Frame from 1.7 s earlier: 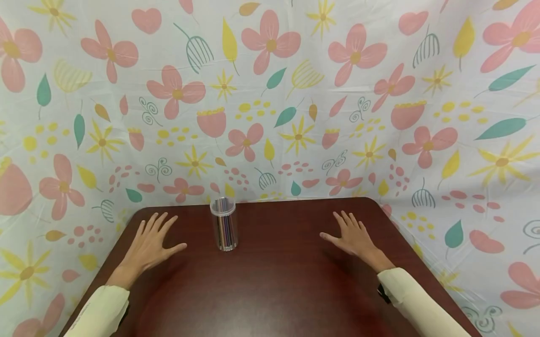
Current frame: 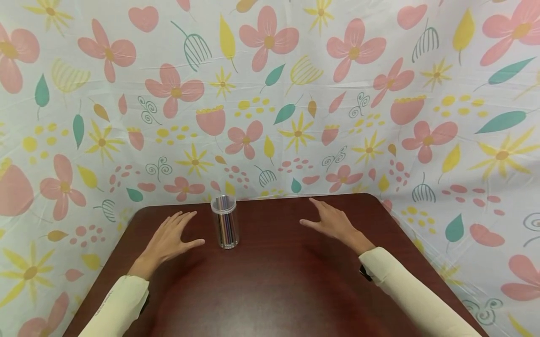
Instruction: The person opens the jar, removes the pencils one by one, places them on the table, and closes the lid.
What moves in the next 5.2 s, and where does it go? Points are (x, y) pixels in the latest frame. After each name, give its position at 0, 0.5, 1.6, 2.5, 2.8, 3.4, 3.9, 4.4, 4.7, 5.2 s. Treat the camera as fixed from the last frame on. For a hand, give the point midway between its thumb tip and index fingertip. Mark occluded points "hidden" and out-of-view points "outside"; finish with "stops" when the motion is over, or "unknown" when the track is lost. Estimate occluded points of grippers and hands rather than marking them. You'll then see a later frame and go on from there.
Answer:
left hand: (208, 227) (212, 226) (218, 221) unknown
right hand: (315, 210) (305, 208) (286, 207) (265, 206) (256, 205) (240, 204) (235, 204) stops

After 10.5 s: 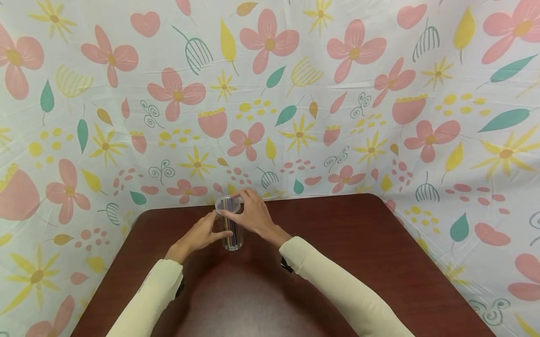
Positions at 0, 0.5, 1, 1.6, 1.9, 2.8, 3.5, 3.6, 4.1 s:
clear round jar lid: (228, 204) (228, 204) (228, 204) (228, 204) (227, 205) (228, 201) (245, 194) (250, 196) (259, 213)
right hand: (236, 205) (235, 204) (235, 204) (232, 206) (232, 205) (232, 202) (249, 194) (253, 194) (263, 212)

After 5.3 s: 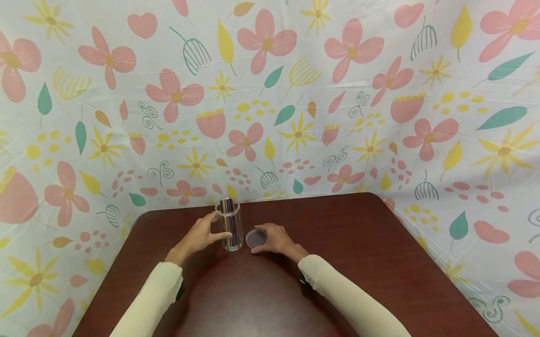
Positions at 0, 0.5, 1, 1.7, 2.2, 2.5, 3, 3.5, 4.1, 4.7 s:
right hand: (262, 238) (263, 239) (263, 233) (260, 212) (256, 204) (251, 199) (246, 196) (241, 199) (238, 203) (236, 204)

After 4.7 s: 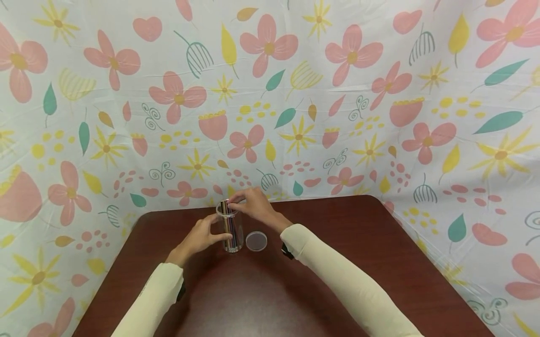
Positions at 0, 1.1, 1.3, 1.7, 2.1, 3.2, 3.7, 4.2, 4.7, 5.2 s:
red pencil with white tip: (231, 225) (230, 204) (233, 198) (237, 185) (245, 177) (273, 220) (274, 230) (273, 234) (271, 243) (269, 246)
right hand: (237, 204) (237, 178) (240, 171) (248, 157) (255, 148) (280, 189) (282, 201) (281, 206) (277, 216) (274, 219)

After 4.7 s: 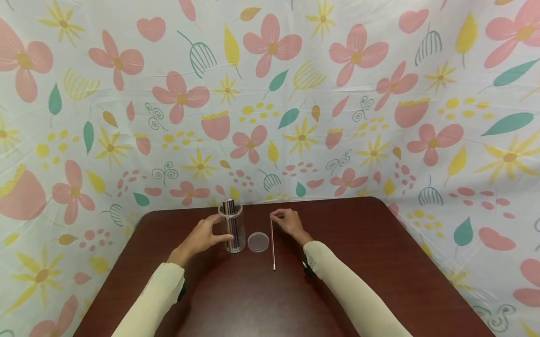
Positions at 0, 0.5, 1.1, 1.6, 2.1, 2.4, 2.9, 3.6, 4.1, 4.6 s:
right hand: (279, 217) (277, 220) (276, 222) (276, 223) (278, 222) (279, 217) (273, 207) (261, 200) (254, 198) (245, 200)

